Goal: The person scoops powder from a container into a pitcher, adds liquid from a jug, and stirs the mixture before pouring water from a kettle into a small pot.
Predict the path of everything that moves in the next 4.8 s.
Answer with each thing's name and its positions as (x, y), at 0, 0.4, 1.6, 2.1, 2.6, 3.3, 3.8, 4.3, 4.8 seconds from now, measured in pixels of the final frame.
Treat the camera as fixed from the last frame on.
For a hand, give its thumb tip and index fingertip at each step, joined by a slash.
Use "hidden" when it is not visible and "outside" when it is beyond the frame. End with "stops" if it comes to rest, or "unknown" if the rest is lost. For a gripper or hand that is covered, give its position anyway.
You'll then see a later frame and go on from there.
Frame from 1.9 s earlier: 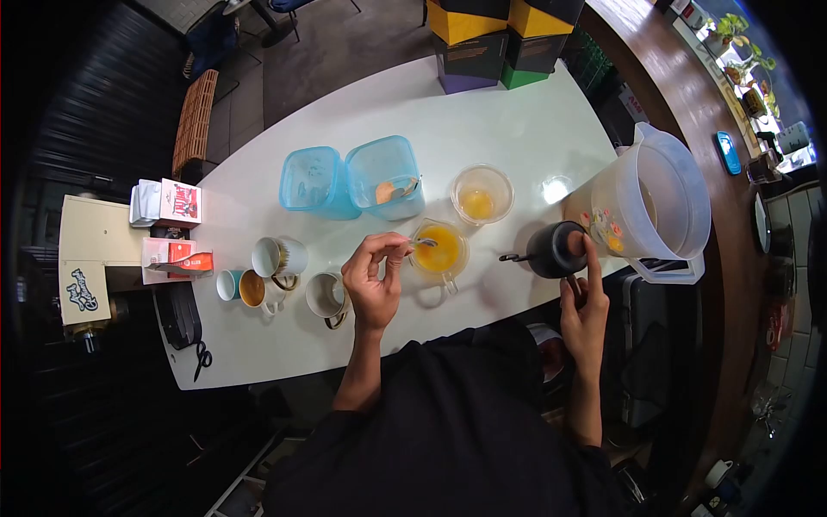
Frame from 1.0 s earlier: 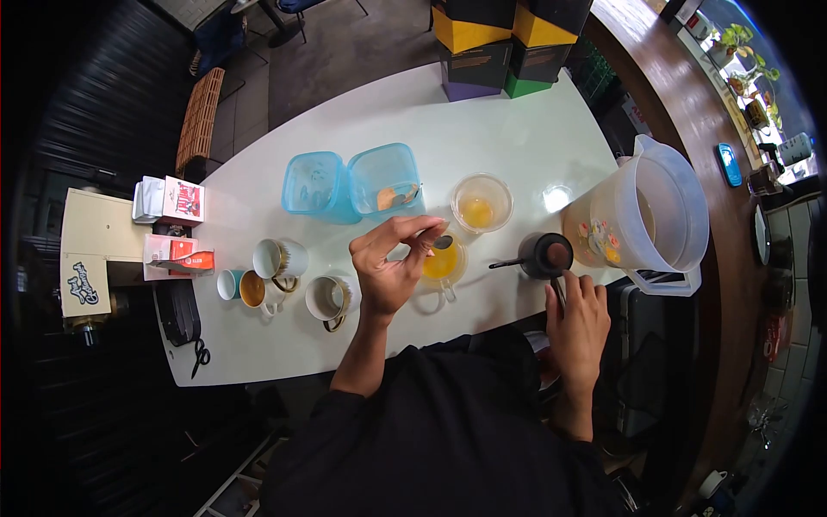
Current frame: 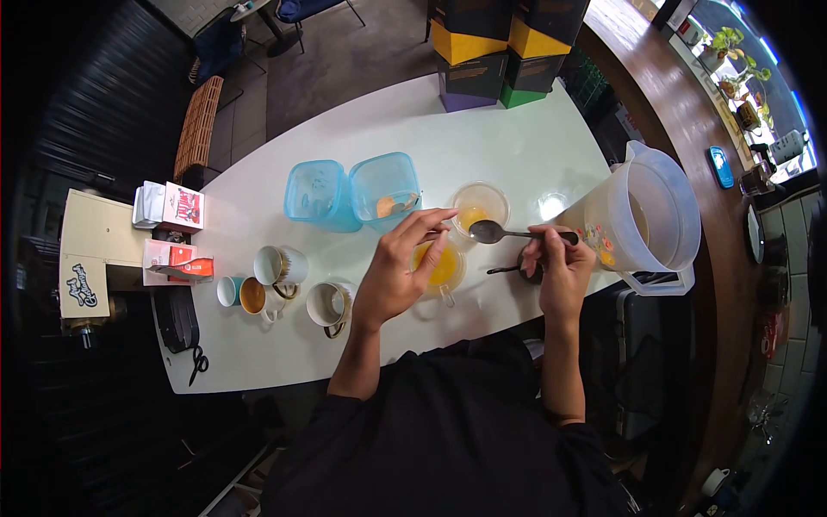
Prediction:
long metal spoon: (507, 233) (529, 224) (487, 236) (492, 232) (482, 236) (491, 228) (479, 232) (488, 216) (489, 228)
clear plastic cup: (478, 209) (478, 209) (491, 232) (492, 233) (490, 229) stops
left hand: (446, 236)/(453, 210) (485, 244)/(478, 187) (488, 263)/(492, 199) (489, 262)/(497, 200) (486, 262)/(493, 196) (483, 259)/(492, 194) stops
right hand: (549, 224)/(529, 225) (570, 221)/(550, 221) (500, 246)/(496, 235) (504, 242)/(500, 233) (494, 243)/(492, 235) (500, 236)/(498, 228) (490, 238)/(486, 230) (497, 230)/(495, 226) (499, 236)/(496, 229)

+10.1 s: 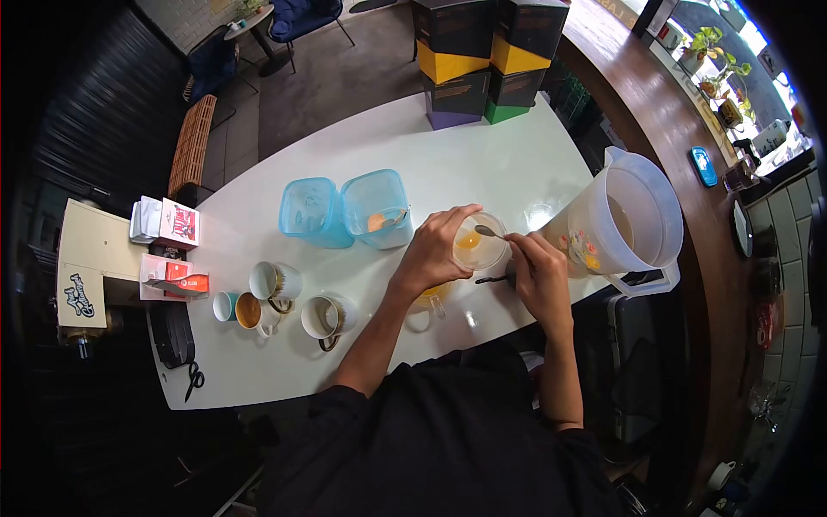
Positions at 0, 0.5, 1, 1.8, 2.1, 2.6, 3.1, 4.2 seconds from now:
long metal spoon: (495, 235) (502, 229) (495, 254) (433, 285) (452, 278) (470, 277) stops
clear plastic cup: (478, 240) (481, 234) (488, 270) (412, 295) (410, 286) (400, 277) (403, 274) (409, 277)
left hand: (469, 267)/(482, 204) (489, 261)/(482, 189) (498, 307)/(480, 211) (432, 313)/(402, 256) (418, 305)/(398, 249) (402, 296)/(399, 237) (401, 295)/(408, 238) (401, 284)/(426, 244)
right hand: (515, 245)/(508, 233) (538, 259)/(532, 241) (516, 276)/(517, 261) (478, 294)/(468, 288) (499, 288)/(487, 280) (515, 287)/(503, 278) (513, 290)/(504, 281) (511, 294)/(501, 285)

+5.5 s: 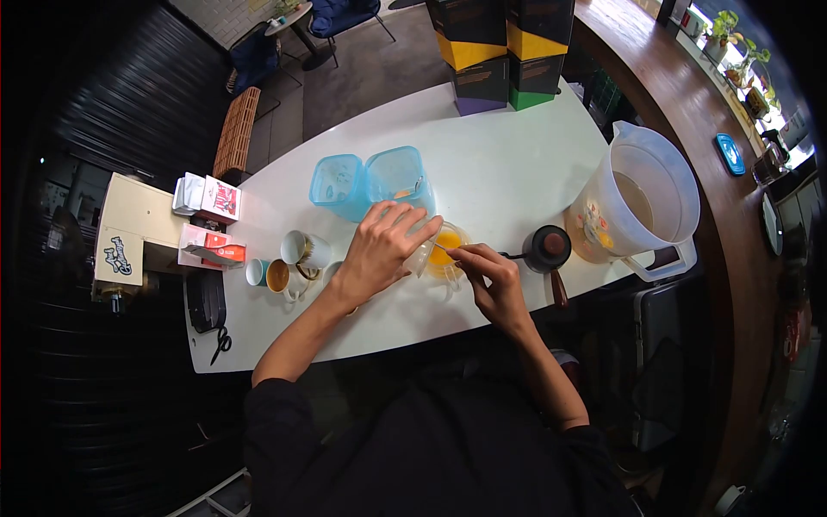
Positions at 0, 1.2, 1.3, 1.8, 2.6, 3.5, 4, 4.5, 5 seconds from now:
long metal spoon: (443, 247) (470, 248) (473, 248) (483, 252) (452, 252) (471, 246) (494, 228) (484, 224) (444, 252)
clear plastic cup: (417, 249) (415, 246) (415, 243) (412, 244) (420, 247) (411, 246) (404, 241) (392, 263) (392, 285)
left hand: (406, 261)/(439, 215) (413, 251)/(426, 211) (412, 247)/(423, 207) (423, 261)/(409, 202) (423, 258)/(425, 208) (425, 270)/(413, 206) (430, 269)/(406, 209) (381, 265)/(399, 219) (422, 308)/(383, 247)
right hand: (467, 261)/(452, 246) (508, 264)/(497, 254) (512, 268)/(502, 255) (533, 268)/(519, 257) (488, 257)/(478, 251) (517, 262)/(503, 253) (545, 245)/(527, 234) (537, 235)/(520, 230) (455, 255)/(456, 249)

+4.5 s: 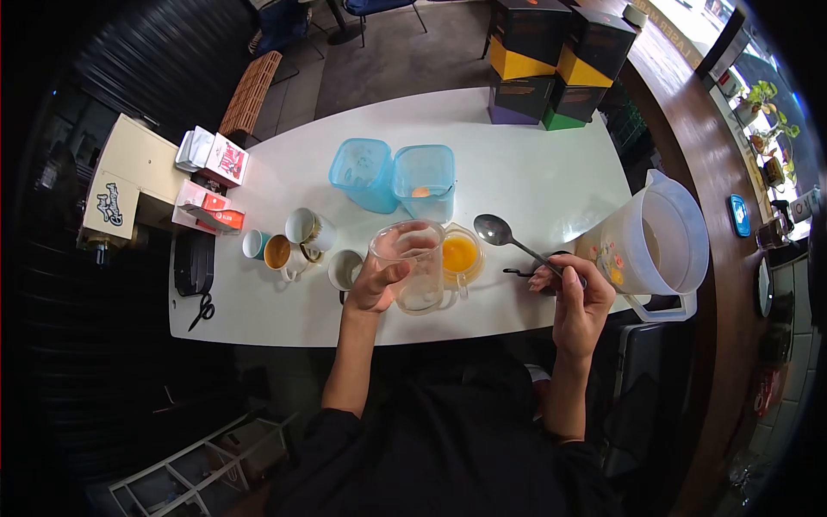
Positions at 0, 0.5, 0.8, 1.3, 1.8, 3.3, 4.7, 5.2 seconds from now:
black gooseneck kettle: (553, 268) (553, 268) (553, 268) (553, 268) (553, 268) (521, 206) stops
long metal spoon: (516, 243) (462, 260) (458, 263) (464, 254) stops
clear plastic cup: (412, 264) (407, 286) (419, 298) (417, 303) (418, 291) (410, 279) (413, 270) (414, 266)
left hand: (404, 265)/(423, 219) (436, 315)/(402, 245) (449, 322)/(411, 262) (444, 328)/(413, 270) (444, 314)/(417, 261) (428, 294)/(399, 251) (431, 284)/(399, 240) (422, 282)/(415, 230)
right hand: (565, 264)/(549, 256) (473, 265)/(474, 259) (462, 265)/(467, 261) (503, 287)/(512, 263) (549, 313)/(588, 278) (538, 255)/(498, 213) (534, 258)/(487, 224) unknown

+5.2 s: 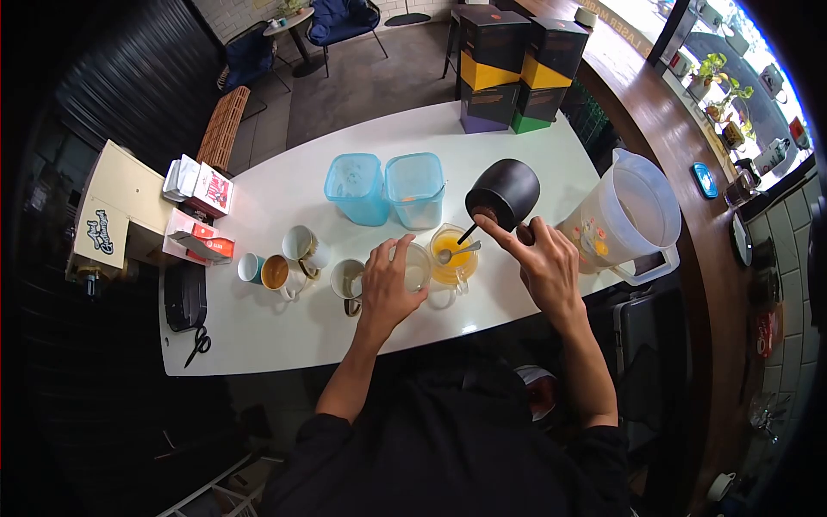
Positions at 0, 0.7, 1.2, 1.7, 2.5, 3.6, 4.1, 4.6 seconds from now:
black gooseneck kettle: (503, 193) (501, 194) (519, 209) (526, 215) (519, 211) stops
long metal spoon: (459, 252) (459, 252) (459, 252) (459, 252) (470, 258) (486, 278) (501, 299) (507, 303)
clear plastic cup: (413, 268) (392, 241) (386, 245) stops
small glass measuring jug: (452, 255) (452, 255) (452, 255) (452, 255) (464, 258) (483, 272) (502, 291) (508, 296)
large translucent floral pitcher: (624, 215) (624, 215) (624, 215) (624, 215) (624, 215) (627, 271) (591, 368) (565, 356)
left hand: (423, 282)/(413, 232) (403, 256)/(390, 209) (431, 282)/(417, 240) (466, 299)/(425, 252) (466, 288)/(443, 237) (494, 290)/(485, 241) (501, 314)/(521, 268) (509, 320)/(529, 271)

